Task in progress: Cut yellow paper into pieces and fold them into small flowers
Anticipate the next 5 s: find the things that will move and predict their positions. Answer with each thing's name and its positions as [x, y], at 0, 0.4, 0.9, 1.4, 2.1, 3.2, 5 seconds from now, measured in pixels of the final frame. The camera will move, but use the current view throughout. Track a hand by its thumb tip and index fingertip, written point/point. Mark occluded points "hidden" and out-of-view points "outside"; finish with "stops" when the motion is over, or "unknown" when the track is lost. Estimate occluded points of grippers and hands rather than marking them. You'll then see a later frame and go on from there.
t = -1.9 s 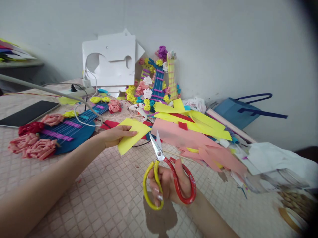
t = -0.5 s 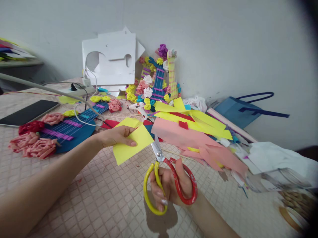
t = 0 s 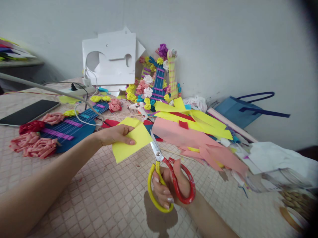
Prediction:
red and yellow handled scissors: [166, 174] [165, 173] [165, 175] [165, 172] [165, 173] [165, 171] [192, 147]
small yellow paper piece: [132, 144] [131, 143] [132, 146] [131, 145] [132, 150] [131, 153] [125, 113]
left hand: [136, 145]/[140, 142] [135, 144]/[139, 140] [137, 148]/[141, 143] [136, 148]/[139, 143] [137, 153]/[143, 150] [136, 157]/[142, 154] [128, 116]/[130, 111]
right hand: [177, 157]/[158, 181] [176, 160]/[158, 182] [175, 158]/[154, 181] [174, 161]/[156, 180] [175, 158]/[154, 180] [173, 161]/[155, 179] [171, 153]/[167, 147]

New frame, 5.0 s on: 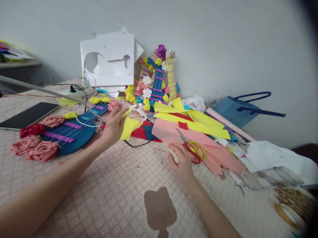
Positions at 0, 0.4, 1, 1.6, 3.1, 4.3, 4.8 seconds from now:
small yellow paper piece: [125, 115] [149, 160] [150, 154] [152, 160] stops
right hand: [170, 154]/[167, 148] [160, 155]/[160, 157] [160, 168]/[154, 161] [161, 171]/[159, 172] [156, 172]/[157, 173] stops

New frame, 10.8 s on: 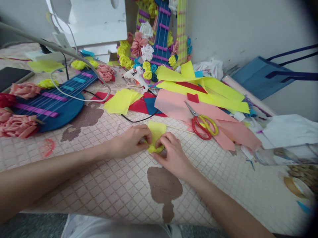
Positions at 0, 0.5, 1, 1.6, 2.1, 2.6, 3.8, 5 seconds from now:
left hand: [145, 144]/[149, 145] [150, 149]/[153, 149] [148, 148]/[154, 144] [148, 153]/[152, 152] [147, 151]/[147, 155] [148, 149]/[147, 153] [148, 146]/[150, 147] [150, 152]/[153, 149]
right hand: [153, 153]/[157, 149] [154, 154]/[158, 148] [159, 150]/[159, 148] [164, 156]/[161, 155] [163, 153]/[162, 154] [162, 151]/[162, 152] [159, 149]/[159, 149] [155, 157]/[157, 150]

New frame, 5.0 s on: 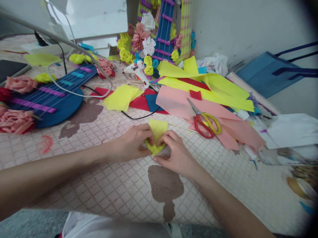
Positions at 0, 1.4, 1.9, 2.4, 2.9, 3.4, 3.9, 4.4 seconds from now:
left hand: [151, 150]/[153, 147] [150, 148]/[154, 147] [149, 148]/[153, 145] [151, 151]/[153, 145] [152, 150]/[153, 145] [148, 147]/[152, 145] [151, 133]/[149, 132] [148, 133]/[149, 131]
right hand: [156, 156]/[158, 148] [159, 150]/[159, 146] [161, 146]/[161, 147] [163, 146]/[162, 144] [162, 146]/[162, 142] [153, 154]/[159, 143] [168, 129]/[169, 126] [165, 128]/[166, 128]

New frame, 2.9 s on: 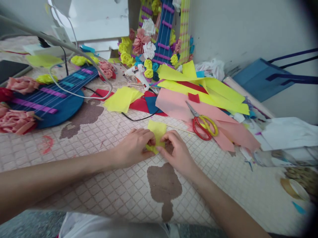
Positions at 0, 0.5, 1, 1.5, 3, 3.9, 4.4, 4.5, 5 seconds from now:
small yellow paper piece: [157, 136] [156, 136] [156, 138] [155, 139] [159, 132] [160, 143] [159, 138] [158, 138] [160, 143]
left hand: [151, 151]/[152, 146] [148, 148]/[151, 146] [150, 135]/[149, 134] [148, 134]/[148, 133] [153, 134]/[152, 128] [153, 138]/[151, 133] [150, 132]/[149, 130] [149, 130]/[149, 128] [156, 151]/[160, 136]
right hand: [161, 147]/[162, 143] [152, 155]/[158, 145] [167, 131]/[168, 128] [164, 129]/[165, 130] [171, 124]/[170, 121] [167, 134]/[168, 120] [170, 134]/[169, 123] [170, 136]/[167, 126] [167, 132]/[169, 127]

